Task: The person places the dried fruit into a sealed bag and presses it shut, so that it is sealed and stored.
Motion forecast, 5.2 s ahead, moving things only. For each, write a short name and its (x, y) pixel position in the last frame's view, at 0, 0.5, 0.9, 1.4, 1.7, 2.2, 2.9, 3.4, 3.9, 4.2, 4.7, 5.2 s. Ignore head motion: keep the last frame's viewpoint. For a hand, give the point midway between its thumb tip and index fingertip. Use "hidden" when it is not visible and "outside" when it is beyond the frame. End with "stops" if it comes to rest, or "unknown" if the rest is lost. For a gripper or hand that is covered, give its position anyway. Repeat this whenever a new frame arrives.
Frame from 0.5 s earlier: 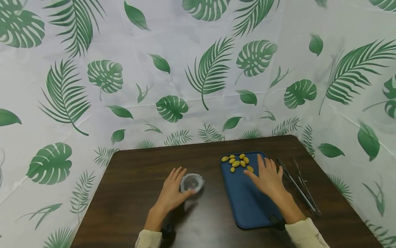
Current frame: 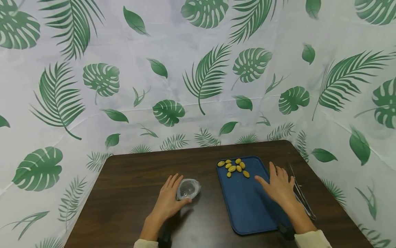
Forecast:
metal tongs: (299, 192) (299, 192) (299, 192) (292, 187) (291, 186) (293, 186) (290, 182) (283, 179) (275, 180) (271, 180) (266, 181) (262, 182)
right hand: (265, 169) (274, 171) (281, 172) (285, 174) (289, 174) (293, 176) (289, 173) (281, 171) (273, 175) (270, 177) (265, 177) (262, 180)

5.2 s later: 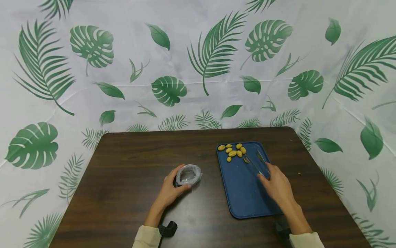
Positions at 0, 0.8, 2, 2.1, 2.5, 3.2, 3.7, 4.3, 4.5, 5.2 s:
metal tongs: (268, 173) (265, 175) (264, 173) (264, 172) (264, 170) (260, 171) (249, 174) (239, 176) (236, 177) (228, 181)
oval yellow dried fruit: (246, 160) (246, 160) (250, 156) (250, 155) (250, 152) (244, 151) (233, 155) (220, 158) (216, 160) (205, 166)
right hand: (264, 168) (262, 170) (262, 169) (262, 168) (263, 166) (258, 168) (247, 171) (237, 172) (233, 174) (223, 178)

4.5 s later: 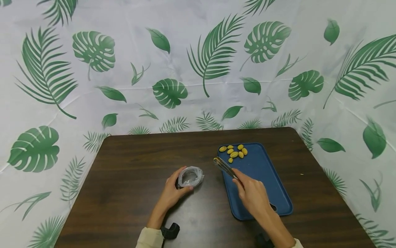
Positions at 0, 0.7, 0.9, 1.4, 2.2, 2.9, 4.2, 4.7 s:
metal tongs: (236, 178) (228, 182) (225, 180) (220, 181) (216, 181) (215, 182) (237, 175) (240, 173)
oval yellow dried fruit: (217, 161) (205, 167) (202, 167) (197, 167) (193, 168) (193, 170) (187, 178) (187, 178)
right hand: (234, 175) (224, 178) (221, 177) (215, 178) (211, 177) (210, 179) (230, 171) (236, 169)

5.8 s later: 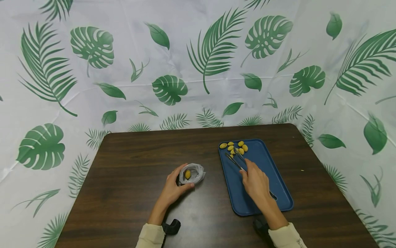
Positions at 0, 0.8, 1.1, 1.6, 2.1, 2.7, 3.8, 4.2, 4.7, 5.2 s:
metal tongs: (246, 170) (245, 173) (245, 173) (247, 171) (249, 170) (248, 170) (238, 173) (235, 175) (229, 177) (223, 179)
small round yellow dried fruit: (231, 156) (231, 156) (233, 156) (234, 154) (234, 151) (232, 149) (222, 152) (216, 154) (211, 158) (204, 161)
right hand: (244, 164) (243, 166) (244, 167) (245, 166) (245, 165) (245, 164) (234, 168) (230, 170) (226, 173) (219, 175)

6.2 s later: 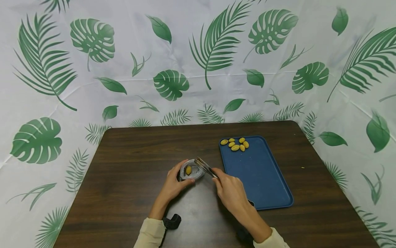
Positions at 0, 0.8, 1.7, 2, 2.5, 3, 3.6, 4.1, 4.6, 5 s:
metal tongs: (218, 178) (217, 176) (232, 167) (235, 166) (238, 164) (241, 165) (245, 165) (246, 165) stops
small round yellow dried fruit: (198, 162) (192, 173) stops
right hand: (214, 175) (214, 171) (227, 161) (230, 160) (233, 159) (236, 159) (241, 158) (244, 158) stops

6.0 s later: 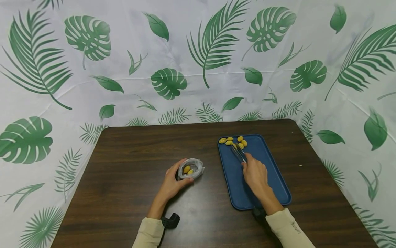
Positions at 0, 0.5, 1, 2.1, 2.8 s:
metal tongs: (248, 164) (249, 165) (248, 167) (245, 170) (241, 170)
oval yellow dried fruit: (235, 147) (235, 148) (233, 149) (226, 152) (222, 151)
right hand: (245, 157) (246, 159) (245, 161) (240, 165) (237, 165)

